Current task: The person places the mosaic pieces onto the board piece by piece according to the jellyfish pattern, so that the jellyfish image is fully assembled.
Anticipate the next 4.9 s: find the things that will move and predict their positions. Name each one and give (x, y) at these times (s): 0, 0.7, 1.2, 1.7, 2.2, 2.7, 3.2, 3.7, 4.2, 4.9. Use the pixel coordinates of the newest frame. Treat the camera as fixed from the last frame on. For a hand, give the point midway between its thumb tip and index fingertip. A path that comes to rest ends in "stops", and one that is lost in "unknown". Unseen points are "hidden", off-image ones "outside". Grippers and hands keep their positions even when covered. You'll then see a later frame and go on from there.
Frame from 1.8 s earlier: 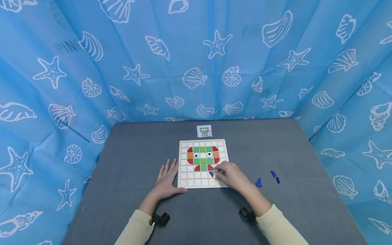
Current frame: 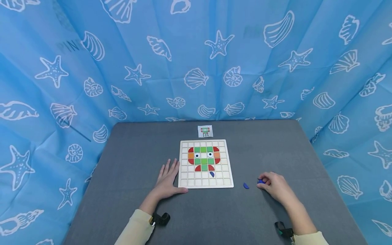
blue half-circle mosaic piece: (262, 181) (262, 181) (263, 179) (264, 179) (250, 174) (226, 175) (214, 182) stops
right hand: (262, 184) (265, 183) (268, 179) (266, 181) (252, 174) (229, 176) (216, 183) (215, 183) (218, 182) (244, 188)

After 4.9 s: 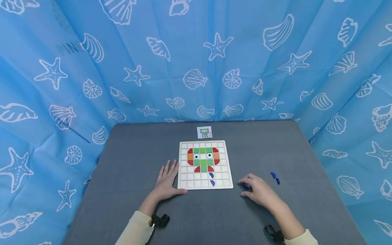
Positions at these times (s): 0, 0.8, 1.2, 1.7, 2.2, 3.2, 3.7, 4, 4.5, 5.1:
blue half-circle mosaic piece: (246, 186) (246, 181) (245, 178) (243, 176) (233, 171) (208, 172) (205, 175) stops
right hand: (243, 189) (245, 180) (247, 179) (245, 177) (234, 172) (209, 174) (206, 177) (206, 177) (207, 175) (239, 173)

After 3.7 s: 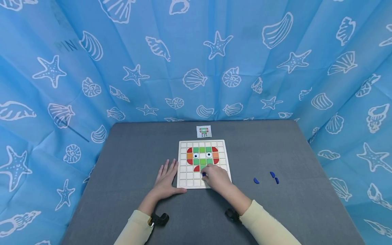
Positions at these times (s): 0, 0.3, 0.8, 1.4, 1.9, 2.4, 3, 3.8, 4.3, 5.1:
blue half-circle mosaic piece: (256, 181) (256, 181) (256, 181) (256, 182) (256, 182) (256, 180) (256, 181) (246, 177) (228, 175) (211, 176)
right hand: (205, 177) (205, 176) (206, 175) (238, 173) (258, 184) (261, 181) (259, 183) (249, 178) (230, 176) (212, 179)

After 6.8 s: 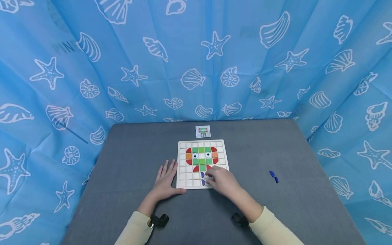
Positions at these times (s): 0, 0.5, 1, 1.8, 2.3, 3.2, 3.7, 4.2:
blue half-circle mosaic piece: (276, 180) (276, 180) (276, 179) (275, 177) (265, 175) (261, 180) (260, 179) (260, 177)
right hand: (209, 179) (238, 173) (266, 175) (279, 178) (269, 177) (263, 182) (262, 181) (262, 179)

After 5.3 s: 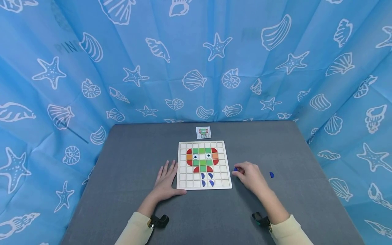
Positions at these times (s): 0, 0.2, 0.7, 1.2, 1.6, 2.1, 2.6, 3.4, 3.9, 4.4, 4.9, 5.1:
blue half-circle mosaic piece: (236, 169) (229, 169) (210, 171) (199, 174) (197, 176) stops
blue half-circle mosaic piece: (272, 175) (272, 175) (272, 175) (272, 175) (272, 175) (272, 175) (272, 175) (269, 176) (269, 175) (263, 173) (251, 170) (244, 170)
right hand: (238, 170) (231, 170) (211, 172) (200, 177) (199, 178) (208, 172) (247, 169) (272, 177) (271, 176) (265, 174) (253, 171) (246, 171)

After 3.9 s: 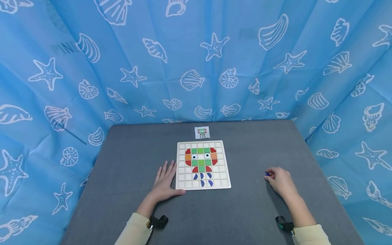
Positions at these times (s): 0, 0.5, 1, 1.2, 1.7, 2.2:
blue half-circle mosaic piece: (268, 174) (262, 173) (250, 170) (243, 170) (232, 172) hidden
right hand: (270, 175) (264, 174) (251, 171) (245, 170) (233, 172) unknown

